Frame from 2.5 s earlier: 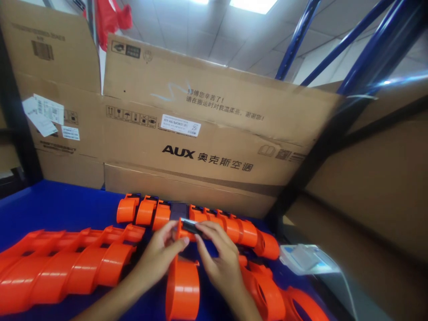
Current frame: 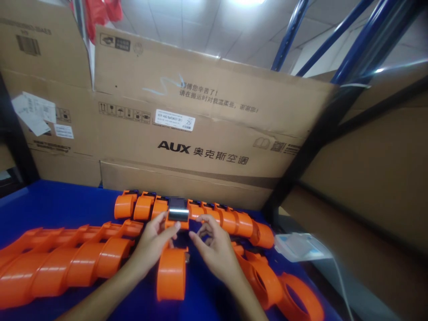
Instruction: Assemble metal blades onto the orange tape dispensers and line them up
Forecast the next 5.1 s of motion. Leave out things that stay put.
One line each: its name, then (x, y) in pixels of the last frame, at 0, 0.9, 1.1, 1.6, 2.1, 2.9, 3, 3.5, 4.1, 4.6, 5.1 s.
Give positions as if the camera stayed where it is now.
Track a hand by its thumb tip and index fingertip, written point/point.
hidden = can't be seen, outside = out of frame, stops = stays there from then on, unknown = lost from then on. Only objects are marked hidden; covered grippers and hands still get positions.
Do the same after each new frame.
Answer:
orange tape dispenser: (173, 265) (174, 268) (175, 268) (174, 271) (173, 272) (179, 280) (180, 278) (174, 278) (165, 259) (184, 275) (183, 263)
black plastic blade cover: (178, 215) (181, 218) (180, 219) (183, 222) (182, 222) (187, 230) hidden hidden hidden hidden hidden
blue plastic side plate: (198, 232) (198, 223) (195, 227) (194, 235) (193, 234) (199, 237) (197, 237) (187, 232) (163, 210) (181, 227) (168, 214)
left hand: (181, 222)/(179, 219) (183, 225)/(181, 220) (183, 225)/(181, 220) (185, 229)/(181, 218) (184, 229)/(181, 220) (192, 238)/(191, 217) (196, 248)/(195, 220) (190, 234)/(190, 220) (165, 207)/(179, 213) (182, 226)/(185, 223) (172, 215)/(184, 214)
right hand: (194, 232)/(197, 222) (198, 229)/(200, 230) (196, 231)/(199, 236) (194, 234)/(199, 242) (194, 234)/(198, 244) (204, 229)/(197, 212) (203, 231)/(198, 214) (195, 230)/(196, 221) (185, 263)/(190, 272) (202, 229)/(204, 241) (195, 228)/(191, 233)

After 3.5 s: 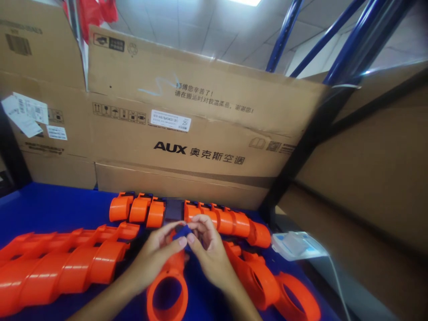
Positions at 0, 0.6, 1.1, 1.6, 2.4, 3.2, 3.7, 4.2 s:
orange tape dispenser: (169, 281) (161, 261) (181, 277) (179, 265) (187, 253) (178, 256) (169, 229) (166, 228)
blue plastic side plate: (183, 234) (158, 211) (177, 228) (164, 216) (179, 225) (177, 230) (187, 238) (187, 238)
left hand: (186, 236)/(186, 221) (161, 208)/(175, 215) (178, 228)/(181, 224) (168, 217)/(180, 215) (174, 225)/(170, 211) (172, 229)/(170, 208) (177, 229)/(173, 210) (177, 229)/(172, 215)
right hand: (191, 231)/(192, 222) (181, 265)/(186, 274) (198, 230)/(201, 242) (191, 229)/(188, 234) (191, 231)/(191, 220) (185, 241)/(187, 221) (179, 248)/(185, 218) (179, 248)/(184, 218)

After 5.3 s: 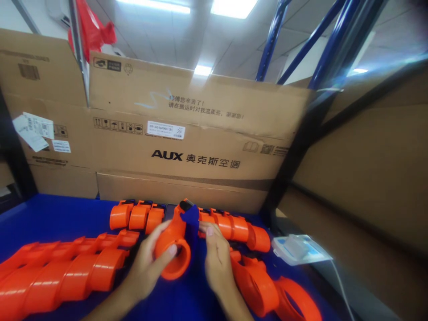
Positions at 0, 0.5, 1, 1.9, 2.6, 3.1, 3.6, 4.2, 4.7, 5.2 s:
orange tape dispenser: (174, 244) (93, 202) (91, 219) stops
orange tape dispenser: (110, 264) (110, 264) (110, 264) (116, 263) (188, 290) (166, 259) (145, 252) (153, 274) (157, 278) (166, 282)
metal blade: hidden (175, 263) (175, 263) (175, 263) hidden hidden (175, 262) (189, 230) (192, 225) (189, 226)
blue plastic side plate: (192, 220) (116, 187) hidden hidden hidden hidden hidden hidden hidden hidden
left hand: (174, 241)/(172, 220) (102, 192)/(100, 191) (107, 202)/(98, 199) (100, 285)/(137, 248) outside/(221, 295) unknown
right hand: (208, 225)/(193, 222) (207, 226)/(193, 229) (206, 226)/(193, 232) (199, 231)/(188, 240) (194, 225)/(187, 226) (201, 223)/(191, 218) (181, 263)/(178, 262) (195, 224)/(193, 228) (195, 224)/(192, 228) (191, 227)/(189, 233)

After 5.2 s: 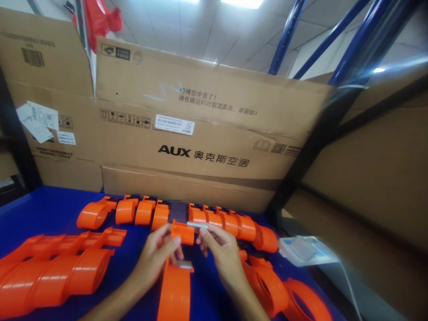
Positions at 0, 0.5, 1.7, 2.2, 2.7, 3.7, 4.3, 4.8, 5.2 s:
orange tape dispenser: (175, 281) (176, 275) (177, 279) hidden hidden (175, 278) (177, 282) (162, 268) (159, 260)
metal blade: (197, 225) (191, 219) (184, 223) hidden hidden (181, 220) (183, 224) hidden hidden
black plastic blade cover: hidden hidden hidden hidden hidden (190, 228) (187, 231) (170, 215) (164, 210)
right hand: (201, 226)/(197, 232) (205, 224)/(202, 222) (197, 230)/(193, 226) (171, 260)/(162, 252) (173, 261)/(169, 263) (195, 235)/(191, 223) (193, 239)/(187, 222) (209, 229)/(205, 232) (207, 249)/(207, 262)

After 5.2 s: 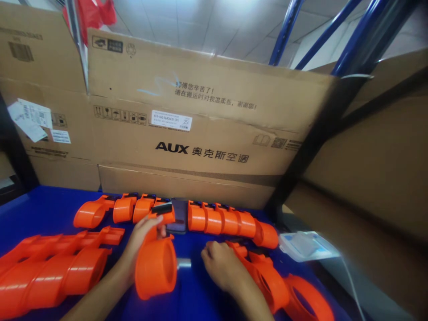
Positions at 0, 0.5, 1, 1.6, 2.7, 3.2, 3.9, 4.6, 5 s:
orange tape dispenser: (156, 259) (159, 260) (166, 270) (172, 276) (171, 280) (172, 280) (171, 288) (169, 289) (158, 259)
black plastic blade cover: (162, 209) (163, 210) (171, 216) (176, 222) (179, 228) (179, 228) (184, 236) hidden hidden
blue plastic side plate: hidden hidden hidden (201, 231) (189, 239) (189, 239) (195, 241) (183, 239) (153, 211)
left hand: (164, 214)/(162, 224) (166, 215)/(162, 225) (172, 225)/(170, 228) (178, 230)/(177, 233) (181, 234)/(181, 230) (181, 235)/(183, 229) (187, 245)/(185, 218) (187, 242)/(188, 227) (154, 210)/(176, 224)
right hand: (206, 246)/(206, 260) (201, 243)/(198, 241) (201, 261)/(197, 254) (200, 230)/(197, 220) (187, 241)/(192, 243) (190, 242)/(195, 250) (200, 232)/(192, 220) (192, 230)/(189, 228) (180, 281)/(192, 286)

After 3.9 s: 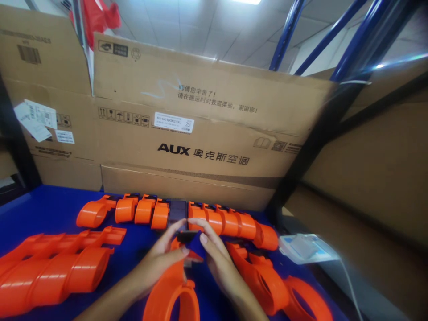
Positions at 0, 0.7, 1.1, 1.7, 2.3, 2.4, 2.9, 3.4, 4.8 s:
orange tape dispenser: (173, 288) (171, 289) (160, 259) (179, 276) (179, 273) (179, 273) (195, 258) (195, 254) (180, 229)
blue plastic side plate: (197, 242) (185, 239) (155, 211) (170, 226) (169, 223) (170, 223) (188, 231) (190, 234) (191, 245)
left hand: (189, 245)/(187, 219) (189, 243)/(189, 228) (157, 211)/(178, 224) (173, 226)/(181, 219) (172, 226)/(175, 214) (172, 226)/(175, 214) (179, 235)/(175, 216) (181, 238)/(176, 214) (177, 236)/(168, 219)
right hand: (202, 232)/(194, 221) (194, 231)/(191, 229) (181, 281)/(193, 287) (206, 237)/(212, 249) (197, 237)/(196, 240) (196, 239)/(192, 237) (200, 239)/(197, 223) (195, 241)/(195, 223) (189, 253)/(192, 226)

